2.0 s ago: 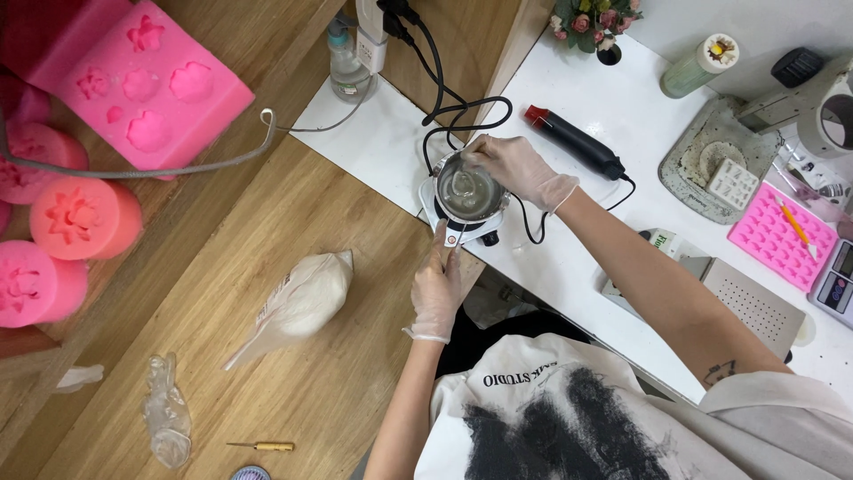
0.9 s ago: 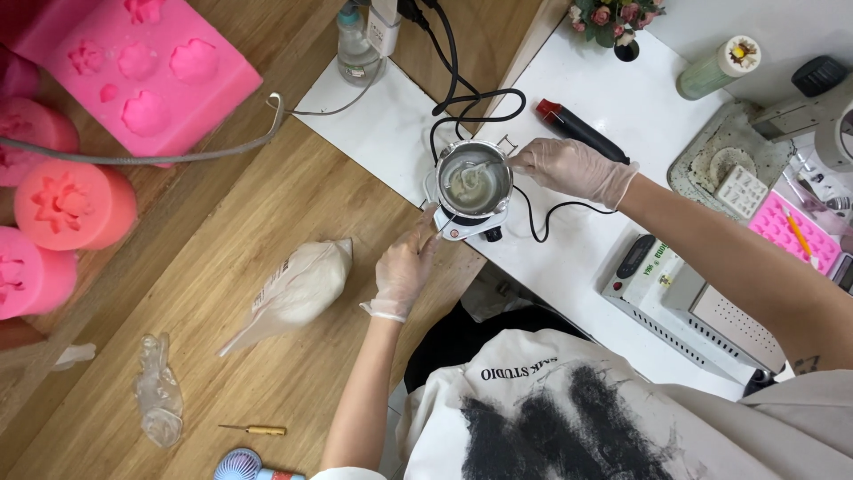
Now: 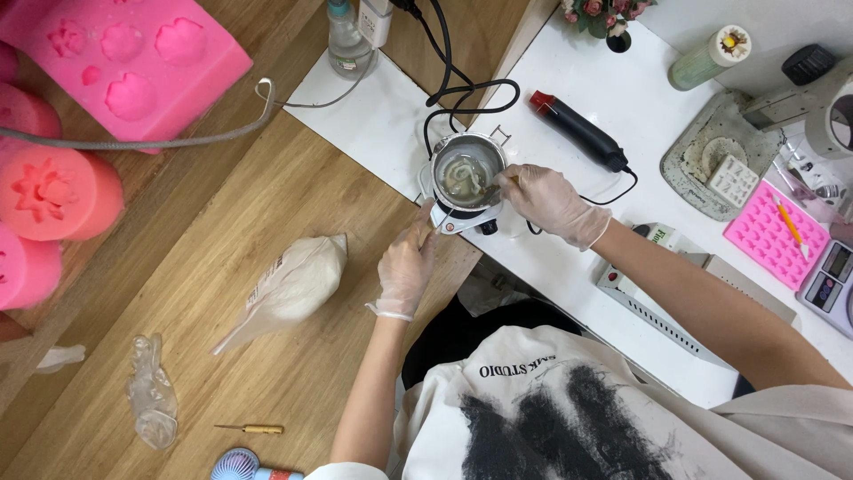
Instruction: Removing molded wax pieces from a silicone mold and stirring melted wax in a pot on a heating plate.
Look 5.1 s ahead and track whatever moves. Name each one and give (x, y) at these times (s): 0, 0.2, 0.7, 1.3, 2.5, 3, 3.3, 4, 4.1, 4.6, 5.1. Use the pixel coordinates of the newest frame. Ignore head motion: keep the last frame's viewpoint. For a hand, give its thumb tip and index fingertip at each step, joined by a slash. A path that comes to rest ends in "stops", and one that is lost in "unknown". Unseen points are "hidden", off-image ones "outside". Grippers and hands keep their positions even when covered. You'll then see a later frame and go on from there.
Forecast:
wooden-handled stirring tool: (498, 183) (493, 190) (484, 154) (478, 161) (469, 175) (469, 192) (467, 195) (502, 205) (507, 195) (515, 192) (515, 187)
right hand: (503, 183)/(499, 181) (496, 184)/(493, 187) (494, 144)/(494, 146) (472, 159)/(475, 165) (465, 184)/(462, 179) (465, 195)/(465, 199) (462, 191)/(459, 201) (499, 201)/(490, 212) (505, 196)/(499, 210) (513, 189)/(503, 203) (514, 187)/(507, 199)

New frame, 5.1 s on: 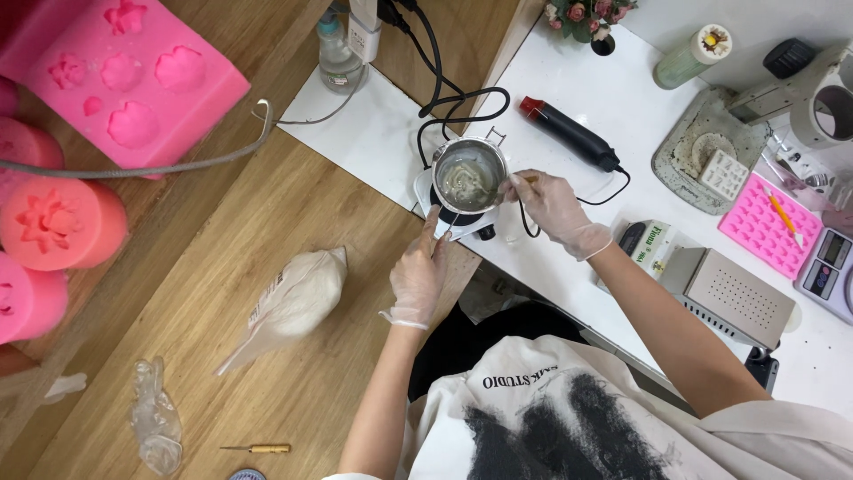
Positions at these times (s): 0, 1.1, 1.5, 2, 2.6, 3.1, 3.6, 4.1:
wooden-handled stirring tool: (512, 181) (507, 178) (511, 164) (507, 156) (505, 147) (463, 148) (481, 162) (499, 144)
right hand: (510, 182)/(504, 194) (511, 178)/(502, 189) (509, 166)/(505, 170) (501, 151)/(504, 174) (507, 135)/(506, 155) (460, 142)/(455, 162) (477, 162)/(476, 170) (495, 143)/(491, 160)

